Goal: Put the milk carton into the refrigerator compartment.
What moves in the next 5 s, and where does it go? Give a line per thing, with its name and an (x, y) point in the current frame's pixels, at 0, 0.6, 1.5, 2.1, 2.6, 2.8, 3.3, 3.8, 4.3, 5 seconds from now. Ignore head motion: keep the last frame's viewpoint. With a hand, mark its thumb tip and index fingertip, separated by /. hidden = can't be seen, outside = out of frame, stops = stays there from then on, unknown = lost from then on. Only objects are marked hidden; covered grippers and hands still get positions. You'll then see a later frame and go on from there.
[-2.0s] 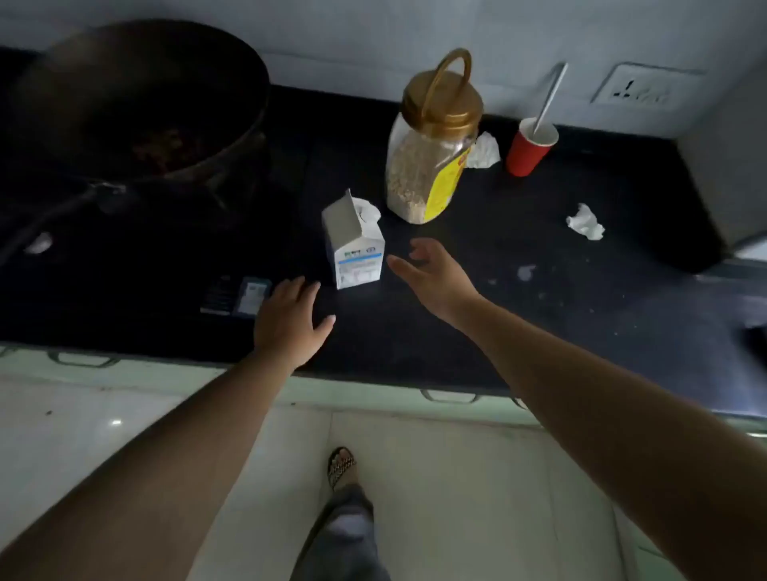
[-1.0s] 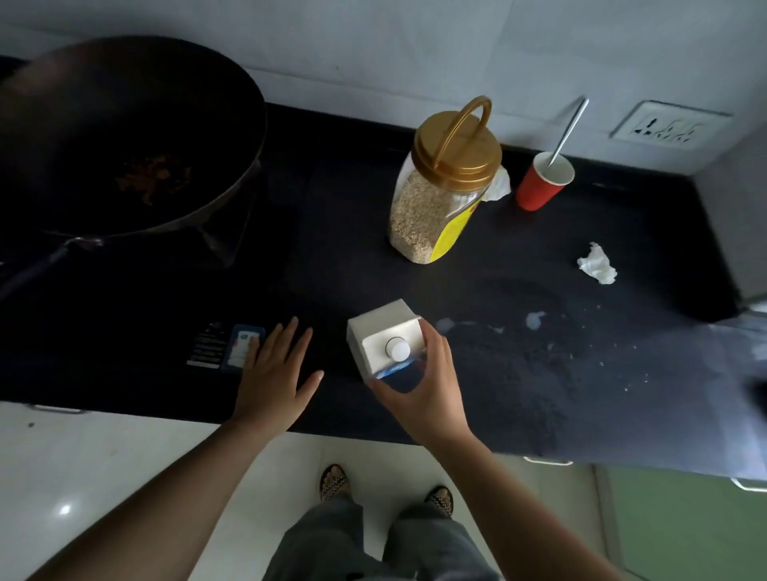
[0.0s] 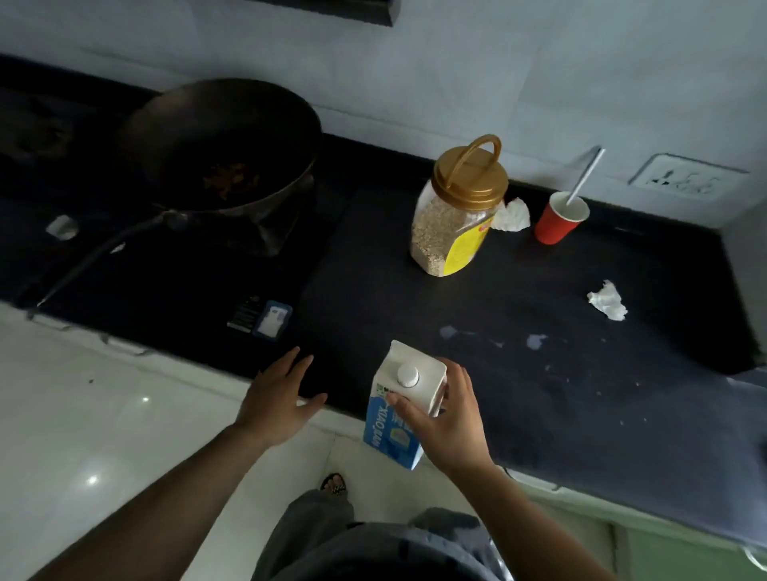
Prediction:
white and blue milk carton: (403, 403) outside outside hidden hidden hidden hidden hidden hidden hidden
left hand: (326, 392)/(310, 351) outside unknown
right hand: (391, 400)/(423, 364) outside outside unknown

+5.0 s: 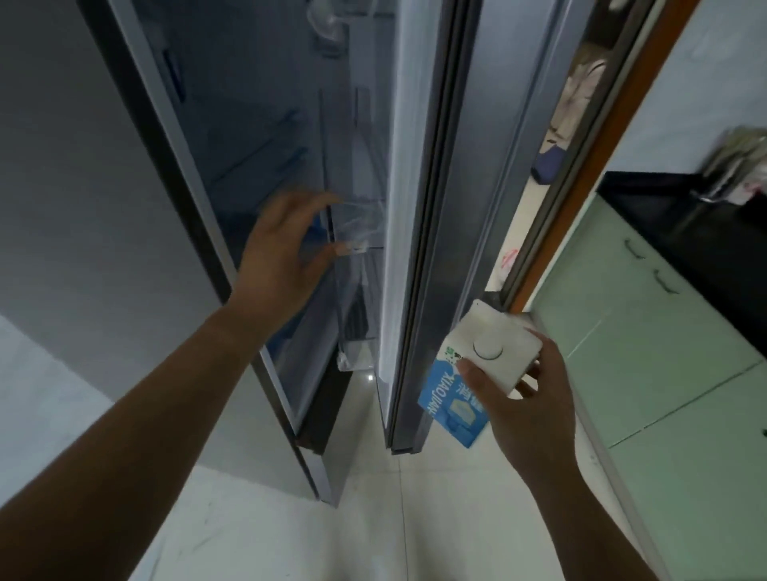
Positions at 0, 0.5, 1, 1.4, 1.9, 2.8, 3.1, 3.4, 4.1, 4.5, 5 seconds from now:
white and blue milk carton: (476, 371) (543, 366) (611, 338) (620, 302) (574, 231) (439, 173) (336, 120) (276, 88) (205, 81) (211, 85) (214, 86)
grey upper refrigerator door: (443, 198) (463, 168) (487, 138) (502, 117) (505, 91) (431, 56) stops
left hand: (337, 243)/(330, 199) (481, 233)/(479, 202) (545, 176)/(541, 169) (580, 156)/(580, 139) (516, 130)/(518, 111) (344, 156)/(324, 133) (250, 154)/(222, 137) (219, 153)/(191, 151) (202, 171)/(187, 173) (202, 162)/(187, 171) (200, 171)/(186, 176)
right hand: (464, 371)/(503, 340) (526, 362)/(586, 332) (592, 333)/(643, 309) (604, 300)/(639, 278) (564, 227)/(592, 209) (434, 166)/(434, 145) (326, 107)/(326, 76) (262, 74)/(268, 43) (193, 67)/(196, 52) (211, 96)/(216, 52) (216, 104)/(224, 78)

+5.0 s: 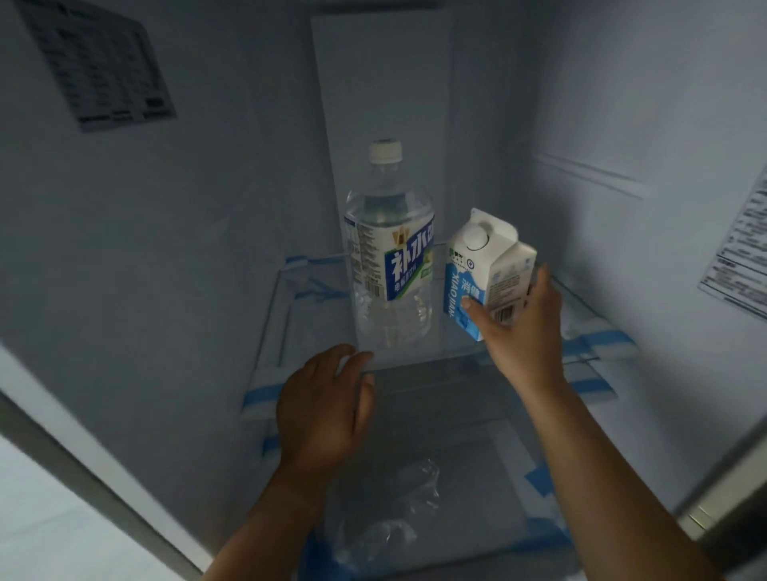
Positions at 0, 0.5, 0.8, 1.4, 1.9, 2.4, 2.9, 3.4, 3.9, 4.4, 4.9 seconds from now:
grey upper refrigerator door: outside outside outside outside hidden hidden hidden hidden (394, 475) (245, 522) (245, 522)
left hand: (361, 375)/(365, 361) (405, 414)/(406, 384) outside unknown
right hand: (461, 300)/(514, 266) (565, 495)/(621, 440) unknown

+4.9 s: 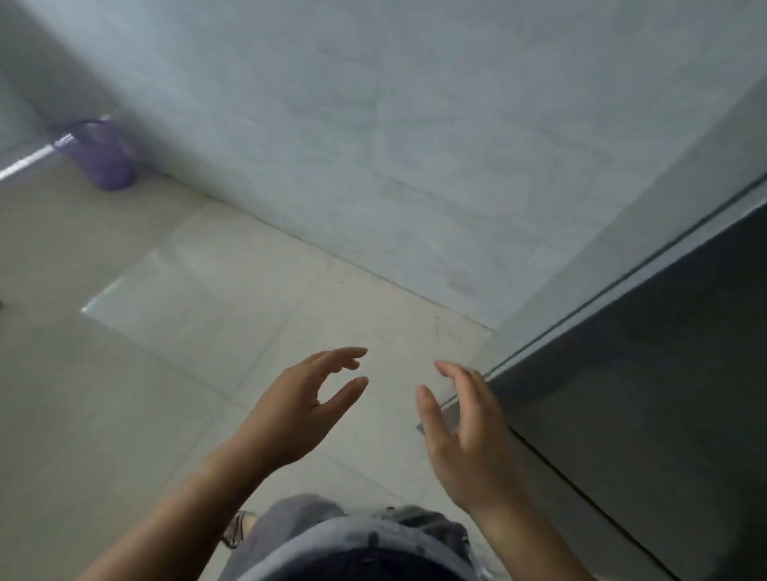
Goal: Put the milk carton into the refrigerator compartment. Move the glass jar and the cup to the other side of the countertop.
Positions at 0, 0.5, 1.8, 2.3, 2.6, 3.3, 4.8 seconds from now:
left hand: (366, 379)/(372, 347) outside outside unknown
right hand: (421, 390)/(427, 354) outside outside unknown

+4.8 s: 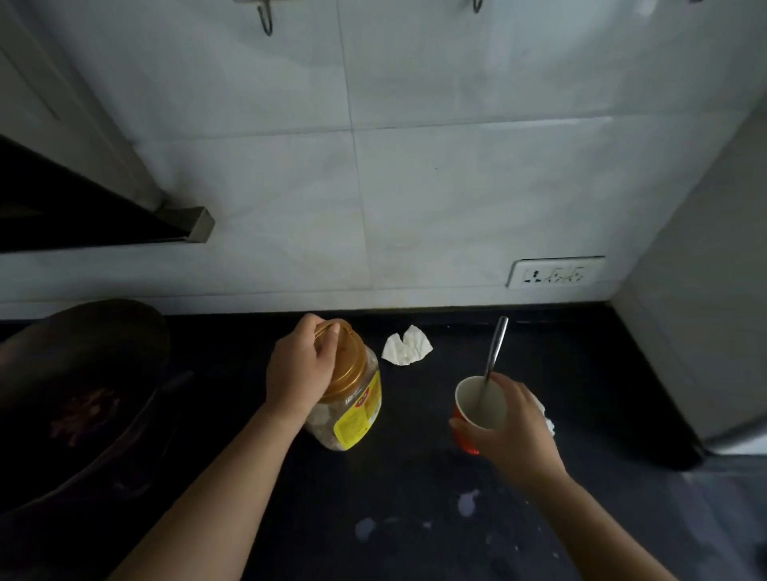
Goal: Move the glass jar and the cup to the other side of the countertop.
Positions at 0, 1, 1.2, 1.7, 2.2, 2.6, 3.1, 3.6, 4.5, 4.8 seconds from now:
oat jar with gold lid and yellow label: (343, 391) outside outside hidden hidden hidden outside outside outside outside
red paper cup with spoon: (478, 412) outside outside outside hidden outside outside outside outside outside
left hand: (336, 325)/(330, 334) outside outside unknown
right hand: (455, 422)/(484, 375) outside outside unknown

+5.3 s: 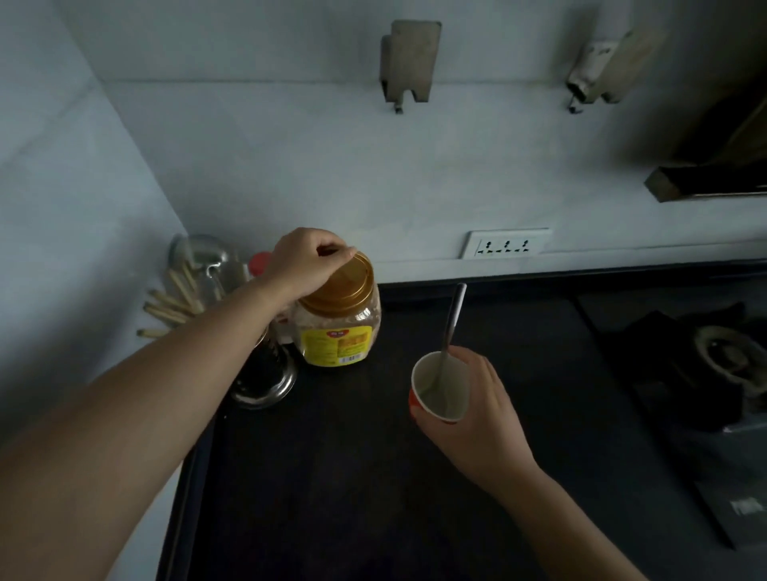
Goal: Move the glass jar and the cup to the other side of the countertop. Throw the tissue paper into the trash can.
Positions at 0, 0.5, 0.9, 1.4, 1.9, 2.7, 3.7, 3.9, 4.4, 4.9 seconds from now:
oat jar with gold lid and yellow label: (338, 311) (342, 297) (343, 292) (343, 292) (343, 292) (343, 292) (343, 292) (343, 292) hidden hidden
red paper cup with spoon: (440, 388) (435, 372) (438, 380) (433, 374) (403, 332) (402, 309) (407, 315) (407, 315) hidden hidden
left hand: (357, 245)/(355, 250) (353, 240)/(349, 242) (347, 295)/(337, 259) (357, 410)/(356, 379) (352, 412)/(354, 381) (350, 414)/(351, 386) (393, 489)/(382, 459) (485, 570)/(474, 535) outside outside
right hand: (410, 414)/(440, 346) (407, 392)/(437, 333) (413, 399)/(436, 341) (410, 392)/(431, 336) (388, 340)/(409, 298) (384, 320)/(411, 279) (449, 507)/(467, 469) outside/(553, 563) outside outside

